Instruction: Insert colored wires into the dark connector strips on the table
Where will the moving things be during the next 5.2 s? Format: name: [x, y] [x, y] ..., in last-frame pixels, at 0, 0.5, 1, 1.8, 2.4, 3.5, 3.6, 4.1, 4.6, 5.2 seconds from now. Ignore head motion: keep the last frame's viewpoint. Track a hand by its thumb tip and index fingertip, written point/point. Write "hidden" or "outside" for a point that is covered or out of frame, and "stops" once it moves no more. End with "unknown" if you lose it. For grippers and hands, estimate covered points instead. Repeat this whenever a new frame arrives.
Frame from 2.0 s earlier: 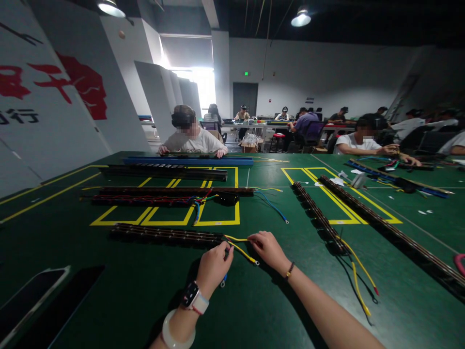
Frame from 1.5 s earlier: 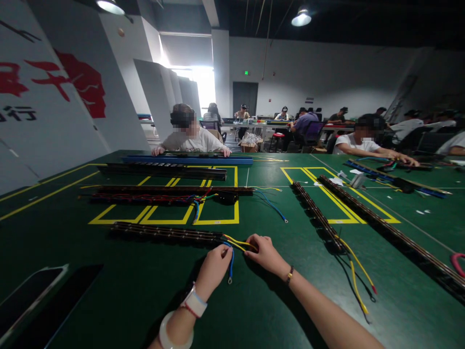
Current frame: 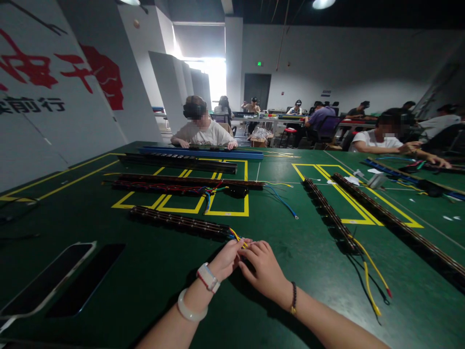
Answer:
left hand: [248, 239]/[251, 242] [246, 239]/[249, 242] [245, 235]/[250, 243] [244, 237]/[247, 243] [245, 237]/[252, 241] [247, 241]/[251, 237] [248, 241]/[252, 238] [238, 243]/[237, 253] [233, 233]/[230, 244] [226, 224]/[225, 224]
right hand: [242, 264]/[238, 256] [253, 287]/[244, 267] [256, 253]/[250, 249] [259, 232]/[257, 224] [256, 248]/[250, 242] [226, 225]/[221, 217] [238, 226]/[232, 220] [252, 230]/[249, 228] [254, 231]/[250, 228] [257, 231]/[252, 230]

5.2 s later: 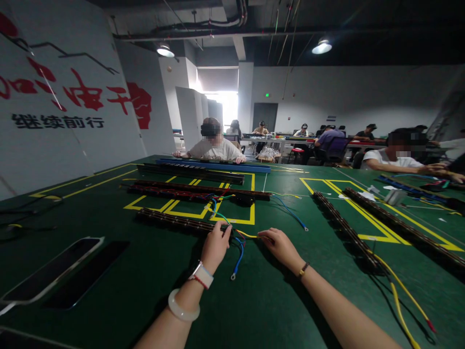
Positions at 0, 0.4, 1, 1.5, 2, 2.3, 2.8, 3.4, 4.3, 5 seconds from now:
dark connector strip with blue and yellow wires: [185, 224] [187, 225] [189, 225] [192, 228] [194, 226] [191, 220] [179, 210] [160, 202] stops
dark connector strip with two yellow wires: [345, 232] [345, 232] [345, 232] [345, 232] [345, 232] [345, 232] [345, 232] [345, 232] [341, 225] [328, 213]
left hand: [231, 227]/[230, 228] [243, 241]/[243, 238] [246, 246]/[242, 253] [258, 257]/[259, 255] [259, 260]/[256, 260] [257, 255]/[258, 254] [249, 252]/[254, 249] [232, 242]/[240, 232] [243, 240]/[249, 234] [245, 244]/[252, 237]
right hand: [263, 239]/[258, 237] [263, 236]/[259, 237] [258, 246]/[257, 243] [260, 236]/[261, 227] [236, 234]/[243, 228] [229, 227]/[233, 220] [202, 217]/[212, 209] [179, 207]/[186, 200] [345, 242]/[360, 249] [350, 245]/[361, 232]

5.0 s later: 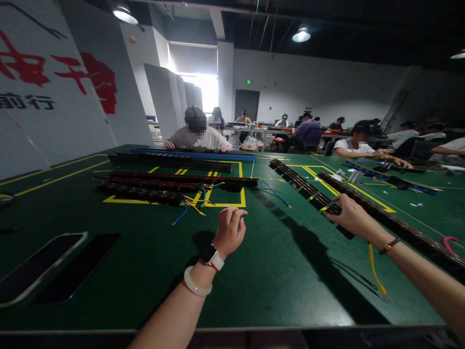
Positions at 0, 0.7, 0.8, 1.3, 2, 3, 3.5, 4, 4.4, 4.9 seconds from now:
dark connector strip with two yellow wires: [307, 190] [204, 228] [205, 229] [214, 231] stops
left hand: [242, 220]/[247, 214] [189, 323]/[205, 280] [190, 335]/[208, 281] [194, 338]/[211, 280] [197, 336]/[214, 281] unknown
right hand: [324, 213]/[331, 202] [242, 242]/[242, 222] [243, 239]/[243, 222] [244, 314]/[224, 276] [242, 309]/[224, 275] stops

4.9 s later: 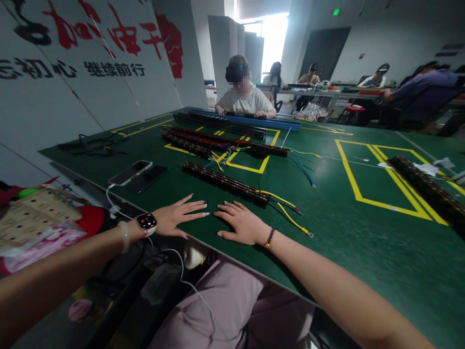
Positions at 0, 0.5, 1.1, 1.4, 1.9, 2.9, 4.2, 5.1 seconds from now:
dark connector strip with two yellow wires: [226, 184] [226, 184] [226, 184] [226, 184] [226, 184] [221, 181] [214, 180] [214, 181]

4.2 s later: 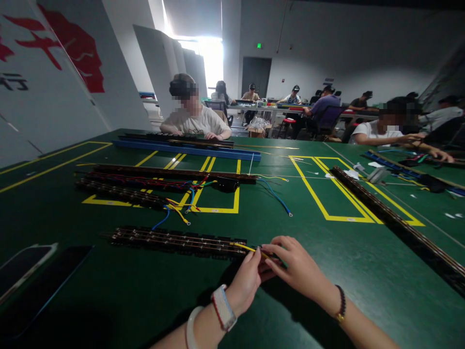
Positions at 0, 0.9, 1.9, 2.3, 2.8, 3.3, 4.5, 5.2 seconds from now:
left hand: [262, 248]/[268, 251] [262, 246]/[267, 261] [258, 262]/[253, 272] [285, 274]/[279, 285] [271, 256]/[273, 273] [261, 248]/[267, 253] [262, 250]/[266, 263] [262, 248]/[265, 264]
right hand: [269, 262]/[262, 251] [255, 216]/[246, 215] [277, 237]/[269, 231] [268, 248]/[263, 230] [264, 247]/[265, 247] [266, 259]/[262, 261] [262, 234]/[257, 236] [264, 243]/[258, 229]

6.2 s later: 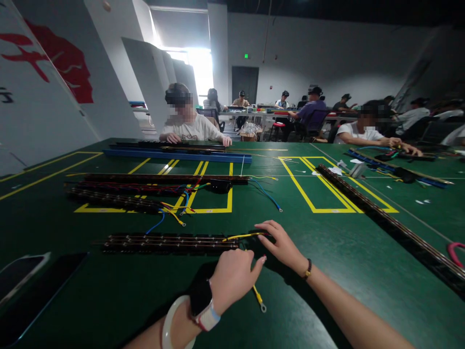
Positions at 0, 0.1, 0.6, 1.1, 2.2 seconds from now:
left hand: [265, 258]/[255, 272] [272, 265]/[264, 278] [262, 252]/[264, 263] [251, 242]/[254, 245] [248, 242]/[253, 253]
right hand: [261, 238]/[255, 227] [253, 254]/[249, 228] [258, 243]/[256, 243] [251, 260]/[246, 253] [249, 233]/[247, 235]

